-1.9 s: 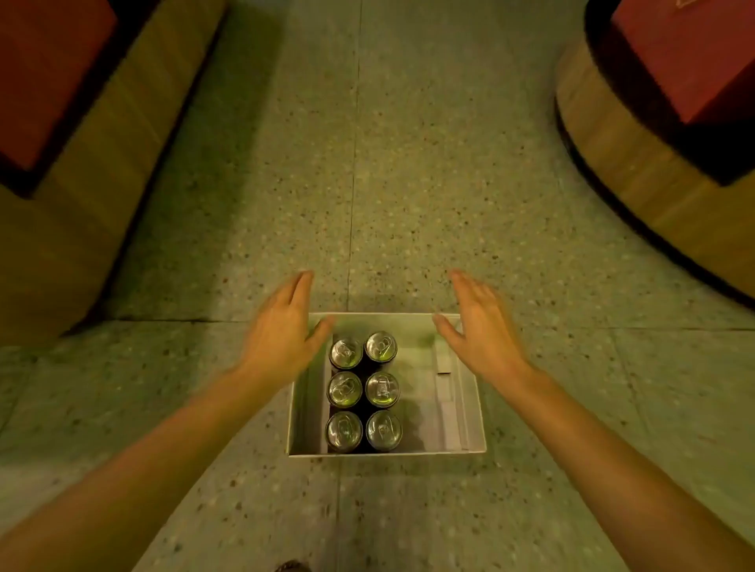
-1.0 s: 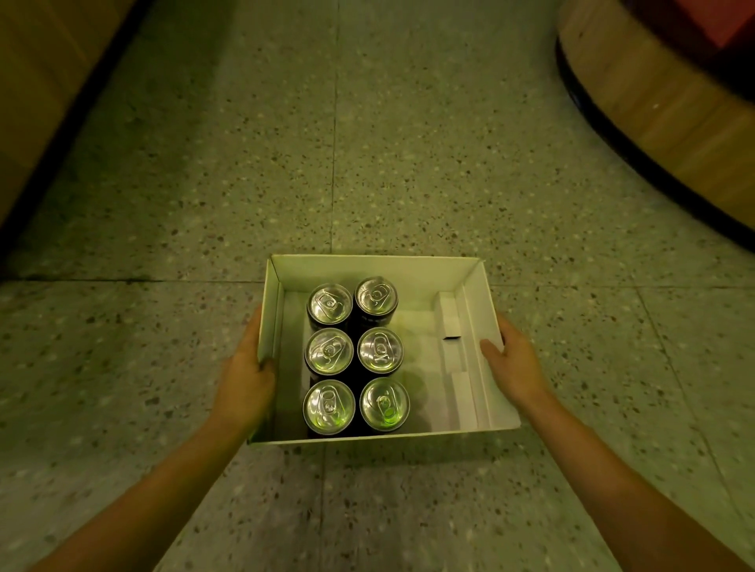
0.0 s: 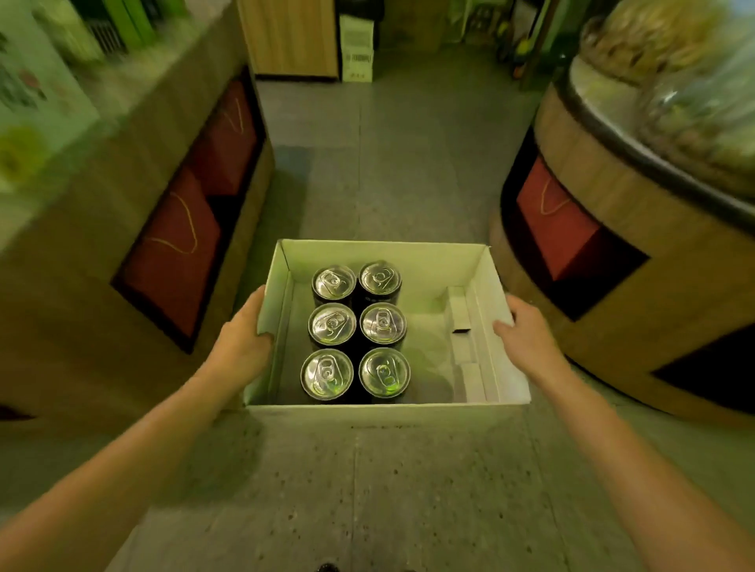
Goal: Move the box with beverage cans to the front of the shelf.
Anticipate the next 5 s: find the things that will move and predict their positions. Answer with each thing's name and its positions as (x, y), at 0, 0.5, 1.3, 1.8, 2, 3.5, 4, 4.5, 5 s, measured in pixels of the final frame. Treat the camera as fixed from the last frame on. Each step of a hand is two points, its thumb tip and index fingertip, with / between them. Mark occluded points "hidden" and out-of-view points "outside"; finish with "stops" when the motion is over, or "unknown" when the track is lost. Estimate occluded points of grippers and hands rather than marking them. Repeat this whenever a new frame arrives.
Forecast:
white cardboard box: (386, 333) outside outside outside outside outside outside outside outside
left hand: (265, 326)/(274, 269) (180, 36)/outside outside outside outside unknown
right hand: (505, 314)/(487, 292) (725, 10)/(671, 11) outside outside outside outside outside outside outside

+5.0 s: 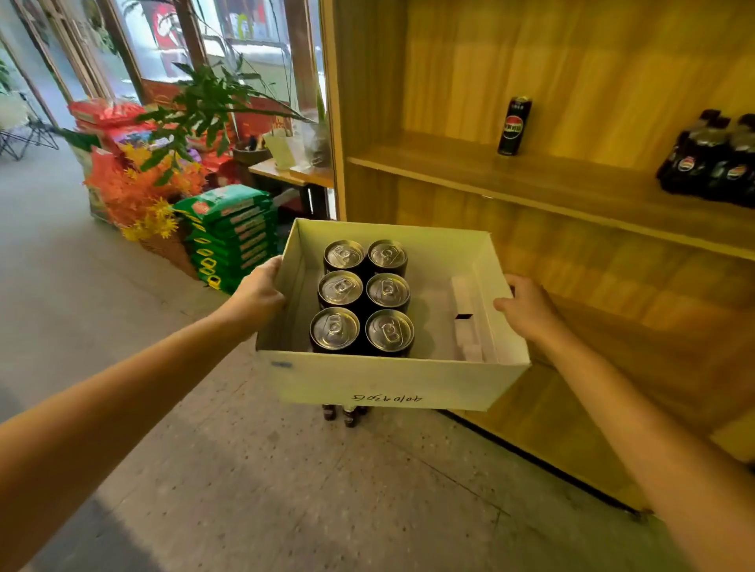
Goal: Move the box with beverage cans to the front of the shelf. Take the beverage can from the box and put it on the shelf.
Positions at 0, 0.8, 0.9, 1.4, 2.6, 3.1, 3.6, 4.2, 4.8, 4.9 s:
white cardboard box: (392, 314) (423, 289) (422, 304) (411, 388) (409, 421) (408, 422) (408, 422) (408, 422) hidden hidden
black Pepsi can: (344, 258) (344, 258) (344, 258) (344, 258) (344, 258) (402, 401) (403, 398) (407, 337) (420, 180) (423, 154)
black Pepsi can: (387, 257) (387, 257) (387, 257) (387, 257) (387, 257) (413, 406) (415, 405) (426, 340) (449, 179) (453, 154)
left hand: (285, 298)/(293, 256) (366, 281)/(375, 260) (368, 294)/(378, 274) (371, 370)/(381, 354) (380, 405)/(386, 391) (407, 409)/(408, 392) (407, 409)/(408, 393) (414, 343)/(419, 326) (435, 180)/(442, 158) (440, 154)/(447, 131)
right hand: (496, 296)/(488, 277) (482, 304)/(488, 293) (478, 318)/(485, 308) (452, 405)/(458, 396) (440, 436)/(447, 429) (407, 405)/(417, 397) (404, 408)/(415, 398) (421, 339)/(432, 328) (440, 169)/(457, 154) (444, 143)/(460, 128)

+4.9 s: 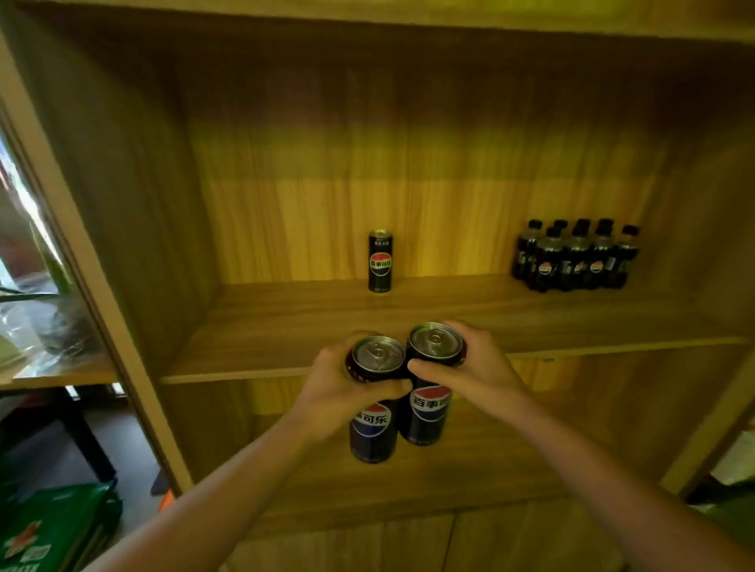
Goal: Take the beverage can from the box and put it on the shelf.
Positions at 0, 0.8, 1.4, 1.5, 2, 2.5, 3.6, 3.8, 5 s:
black Pepsi can: (375, 399) (368, 290) (383, 279) (384, 279) (384, 279) (384, 275) (385, 267) (386, 265) (386, 281)
black Pepsi can: (429, 383) (401, 286) (412, 276) (412, 276) (413, 272) (412, 269) (412, 264) (412, 263) (410, 280)
left hand: (407, 390)/(400, 348) (392, 269)/(382, 248) (403, 263)/(393, 247) (404, 263)/(392, 247) (394, 307)/(381, 285) (394, 297)/(375, 282) (394, 299)/(371, 288) (394, 298)/(370, 288) (366, 383)/(339, 342)
right hand: (404, 370)/(414, 334) (384, 262)/(393, 251) (396, 258)/(404, 248) (397, 258)/(404, 248) (395, 301)/(407, 283) (397, 290)/(406, 288) (397, 301)/(409, 285) (397, 300)/(410, 285) (396, 363)/(404, 321)

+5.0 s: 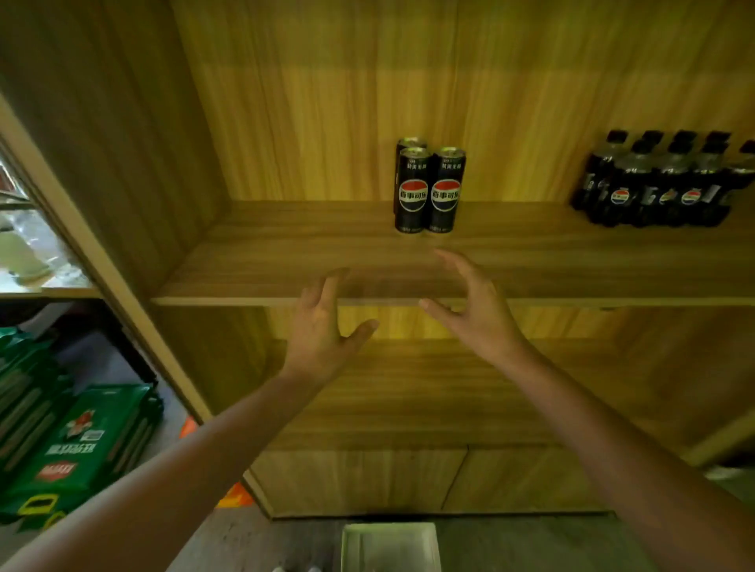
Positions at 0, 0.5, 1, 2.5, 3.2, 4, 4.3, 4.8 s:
black Pepsi can: hidden outside outside (358, 522) (391, 275) (417, 191) stops
black Pepsi can: hidden outside outside (392, 517) (465, 284) (471, 186) (460, 188) (458, 192)
left hand: (379, 319)/(349, 268) (373, 502)/(361, 459) outside/(358, 546) (378, 512)/(370, 475) (434, 243)/(408, 196) (432, 181)/(397, 163) (436, 183)/(406, 165) (435, 217)/(399, 195)
right hand: (417, 298)/(432, 246) (395, 500)/(403, 453) outside/(398, 550) (382, 515)/(392, 475) (430, 253)/(460, 209) (443, 178)/(460, 160) (436, 180)/(450, 162) (436, 205)/(463, 174)

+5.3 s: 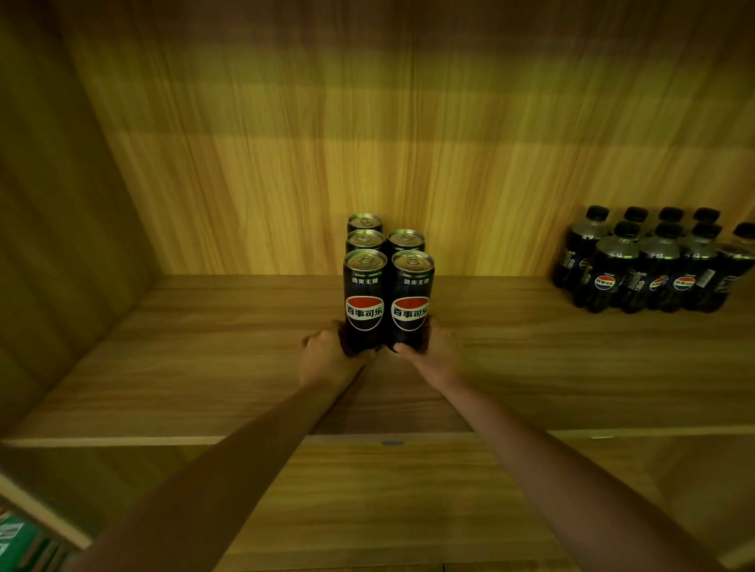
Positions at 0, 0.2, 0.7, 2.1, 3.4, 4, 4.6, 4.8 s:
black Pepsi can: (365, 302) (365, 299) (365, 298) hidden hidden hidden (367, 263) (367, 263)
black Pepsi can: (410, 302) (411, 299) (408, 298) hidden hidden hidden (412, 263) (412, 263)
left hand: (374, 349)/(350, 330) (375, 346)/(351, 329) (372, 355)/(337, 325) outside outside outside outside outside/(255, 547)
right hand: (391, 346)/(412, 321) (391, 345)/(412, 320) (389, 350)/(415, 317) outside outside outside outside outside/(315, 534)

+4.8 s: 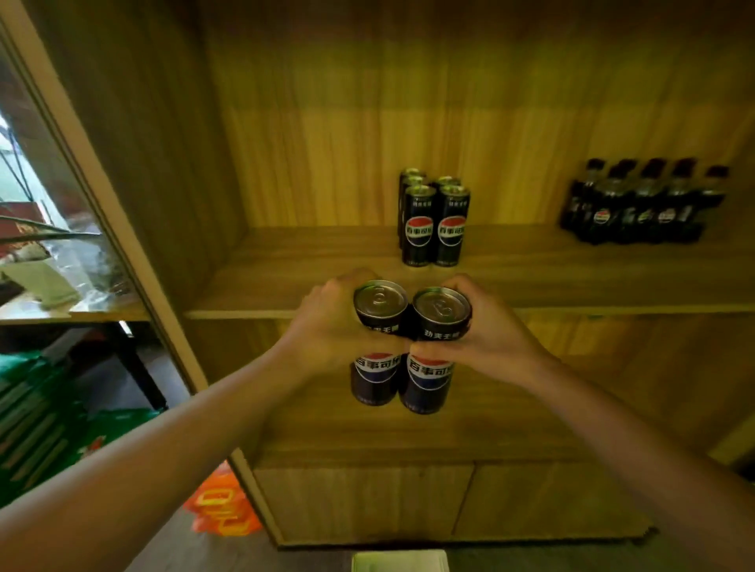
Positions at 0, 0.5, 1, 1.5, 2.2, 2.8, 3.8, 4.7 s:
black Pepsi can: (377, 342) (409, 219) (446, 216) (440, 221) (427, 235) (427, 237) (426, 235) hidden
black Pepsi can: (434, 349) (460, 235) (478, 227) (468, 232) (458, 244) (455, 246) (459, 234) hidden
left hand: (418, 346)/(397, 295) (447, 228)/(413, 195) (452, 224)/(426, 200) (444, 233)/(422, 210) (431, 281)/(403, 266) (426, 278)/(402, 260) (386, 289)/(352, 259) (244, 453)/(236, 419)
right hand: (406, 351)/(425, 295) (433, 231)/(460, 196) (453, 227)/(469, 202) (446, 234)/(461, 208) (442, 278)/(458, 260) (442, 279)/(456, 264) (440, 269)/(454, 246) (260, 468)/(275, 427)

